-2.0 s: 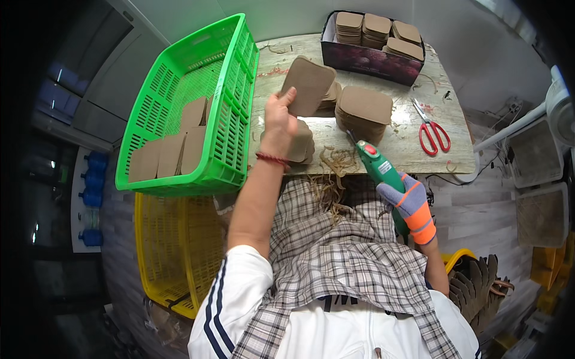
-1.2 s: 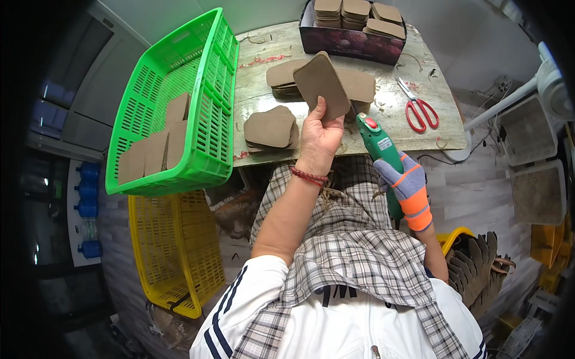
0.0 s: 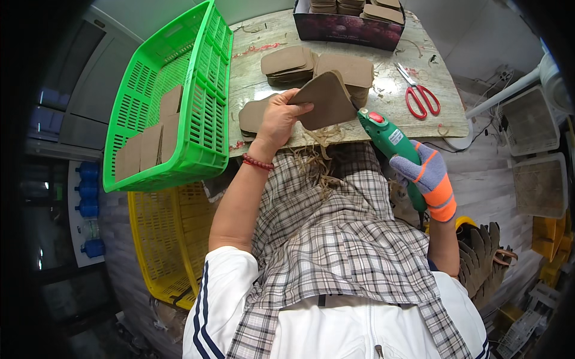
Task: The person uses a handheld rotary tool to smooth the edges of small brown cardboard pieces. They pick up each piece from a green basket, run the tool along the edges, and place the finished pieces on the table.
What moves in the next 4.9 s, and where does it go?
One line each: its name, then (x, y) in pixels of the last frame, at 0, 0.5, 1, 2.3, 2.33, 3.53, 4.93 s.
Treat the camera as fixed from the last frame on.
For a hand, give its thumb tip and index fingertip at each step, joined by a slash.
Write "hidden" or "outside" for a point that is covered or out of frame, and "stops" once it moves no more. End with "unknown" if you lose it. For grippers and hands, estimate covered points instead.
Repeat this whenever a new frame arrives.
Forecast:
green electric cutting tool: (391, 141) (384, 137) (367, 150) (367, 139) (366, 139) (375, 129) (380, 134)
brown cardboard piece: (323, 101) (322, 125) (297, 126) (262, 111) stops
brown cardboard piece: (284, 59) (284, 59) (284, 59) (284, 59) (284, 59) (304, 71) (324, 119)
left hand: (310, 105)/(313, 93) (309, 127)/(314, 114) (289, 116)/(287, 106) (250, 93)/(251, 72) (252, 83)/(255, 61) (312, 86)/(300, 71) (309, 132)/(321, 109)
right hand: (394, 159)/(396, 155) (386, 158)/(388, 154) (372, 170)/(375, 163) (369, 159)/(371, 150) (368, 159)/(370, 150) (373, 149)/(377, 145) (381, 157)/(386, 146)

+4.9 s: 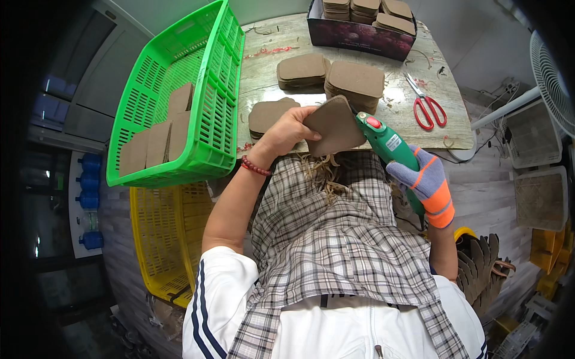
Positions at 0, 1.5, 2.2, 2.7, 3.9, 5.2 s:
green electric cutting tool: (389, 144) (358, 153) (370, 153) (372, 152) (396, 129) (376, 153)
brown cardboard piece: (334, 127) (316, 165) (270, 114) stops
brown cardboard piece: (301, 67) (301, 67) (301, 67) (298, 63) (340, 107) (304, 126)
left hand: (319, 138)/(331, 116) (316, 151)/(324, 114) (291, 75)/(287, 59) (288, 70)/(279, 60) (340, 119)/(335, 103) (295, 117)/(291, 104)
right hand: (389, 167)/(394, 156) (362, 173)/(365, 165) (371, 172)/(374, 163) (372, 170)/(376, 161) (392, 151)/(395, 149) (379, 172)/(382, 167)

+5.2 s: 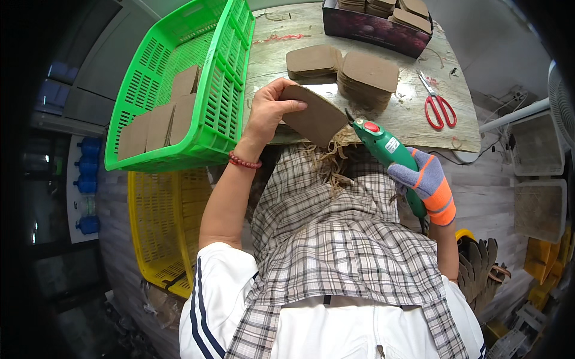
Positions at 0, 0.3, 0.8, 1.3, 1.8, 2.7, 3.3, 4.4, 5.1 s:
green electric cutting tool: (387, 148) (379, 150) (368, 147) (386, 141) (383, 148) (398, 135) (414, 128) (386, 145) (364, 145)
brown cardboard piece: (314, 115) (318, 126) (326, 158) (284, 103) stops
brown cardboard piece: (311, 58) (311, 58) (311, 58) (311, 58) (312, 57) (338, 65) (359, 99) (313, 119) (321, 153)
left hand: (305, 106)/(302, 91) (315, 114)/(314, 101) (322, 140)/(328, 104) (275, 78)/(274, 56) (300, 65)/(293, 47) (342, 82)/(333, 68) (352, 114)/(347, 94) (301, 112)/(298, 95) (324, 143)/(333, 109)
right hand: (389, 168)/(392, 163) (382, 172)/(385, 164) (370, 168)/(372, 159) (387, 161)/(388, 154) (382, 169)/(385, 157) (394, 156)/(398, 152) (409, 150)/(412, 147) (388, 166)/(390, 160) (368, 166)/(371, 157)

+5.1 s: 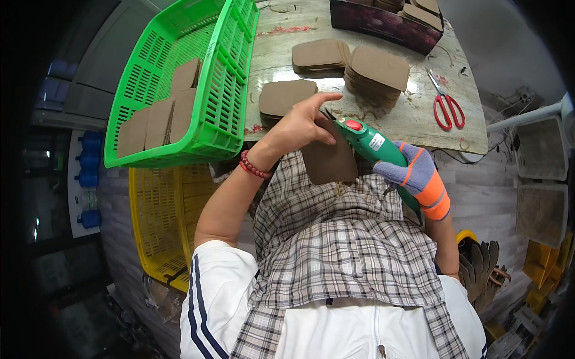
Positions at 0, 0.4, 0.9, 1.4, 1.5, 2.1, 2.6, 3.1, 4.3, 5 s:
green electric cutting tool: (372, 144) (390, 137) (394, 143) (397, 138) (400, 132) (408, 133) (421, 137) (403, 143) (378, 148) (394, 142)
brown cardboard piece: (328, 153) (285, 95) (288, 94) (288, 94) (288, 94) (288, 94) (288, 94) (288, 94) (288, 94) hidden
brown cardboard piece: (317, 52) (317, 52) (318, 51) (308, 32) (314, 42) (353, 77) (357, 96) (348, 128) (338, 158) (289, 89)
left hand: (330, 141)/(340, 105) (270, 95)/(265, 73) (305, 64)/(304, 45) (305, 44)/(293, 35) (316, 56)/(305, 43) (357, 92)/(347, 74) (343, 109)/(341, 89) (328, 135)/(338, 114) (338, 144)/(347, 101) (296, 54)/(300, 33)
right hand: (376, 167)/(378, 157) (393, 158)/(394, 153) (393, 163)/(395, 154) (398, 159)/(400, 153) (399, 155)/(400, 152) (404, 154)/(407, 153) (418, 163)/(421, 156) (403, 168)/(406, 156) (382, 171)/(384, 162) (397, 162)/(397, 156)

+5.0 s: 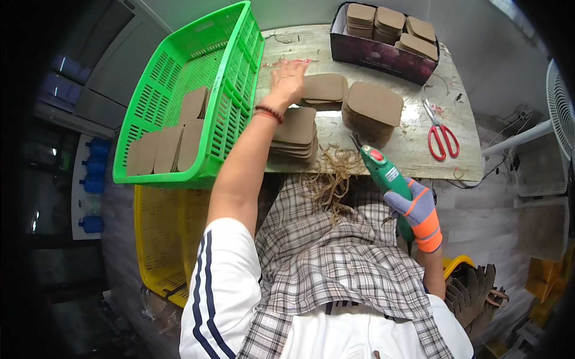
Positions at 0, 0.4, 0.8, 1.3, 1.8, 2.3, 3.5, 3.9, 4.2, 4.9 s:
green electric cutting tool: (386, 176) (384, 177) (387, 164) (398, 168) (409, 171) (391, 181) (370, 183) (388, 177) (385, 175) (393, 161)
brown cardboard piece: (321, 87) (310, 87) (286, 88) (342, 126) (351, 151) (339, 172) (326, 189) (292, 125) (287, 128) (287, 128)
left hand: (298, 87)/(302, 66) (311, 88)/(306, 75) (306, 93)/(297, 77) (347, 129)/(344, 113) (340, 151)/(342, 134) (320, 171)/(335, 151) (320, 170)/(322, 134) (276, 117)/(273, 96) (313, 102)/(304, 86) (320, 94)/(313, 81)
right hand: (388, 195)/(389, 189) (385, 196)/(387, 187) (385, 187)/(390, 183) (392, 190)/(397, 185) (406, 195)/(409, 188) (389, 204)/(395, 190) (372, 204)/(374, 195) (388, 196)/(389, 190) (385, 196)/(388, 189) (388, 183)/(394, 178)

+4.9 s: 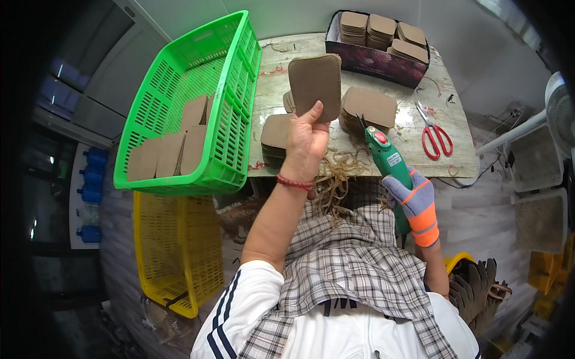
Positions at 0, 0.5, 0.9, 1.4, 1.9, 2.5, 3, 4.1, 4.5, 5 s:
green electric cutting tool: (389, 161) (393, 162) (410, 156) (398, 172) (390, 178) (372, 186) (384, 181) (386, 185) (380, 184) (371, 162)
brown cardboard piece: (315, 88) (344, 107) (357, 126) (337, 139) (323, 156) (324, 182) (288, 145) (285, 148) (293, 160) (295, 145)
stack of brown cardboard pieces: (281, 142) (281, 142) (281, 142) (281, 142) (281, 142) (281, 142) (281, 142) (289, 145) (294, 152) (293, 136)
left hand: (316, 100)/(309, 88) (345, 120)/(342, 107) (350, 139)/(347, 126) (322, 145)/(327, 128) (312, 149)/(310, 135) (324, 169)/(328, 158) (279, 134)/(278, 119) (282, 151)/(273, 128) (290, 155)/(282, 128) (289, 143)/(282, 105)
right hand: (385, 182)/(390, 177) (387, 182)/(392, 176) (404, 177)/(406, 173) (397, 193)/(401, 185) (390, 199)/(393, 191) (375, 207)/(377, 195) (384, 199)/(386, 190) (386, 202)/(388, 195) (381, 199)/(384, 194) (369, 176)/(375, 172)

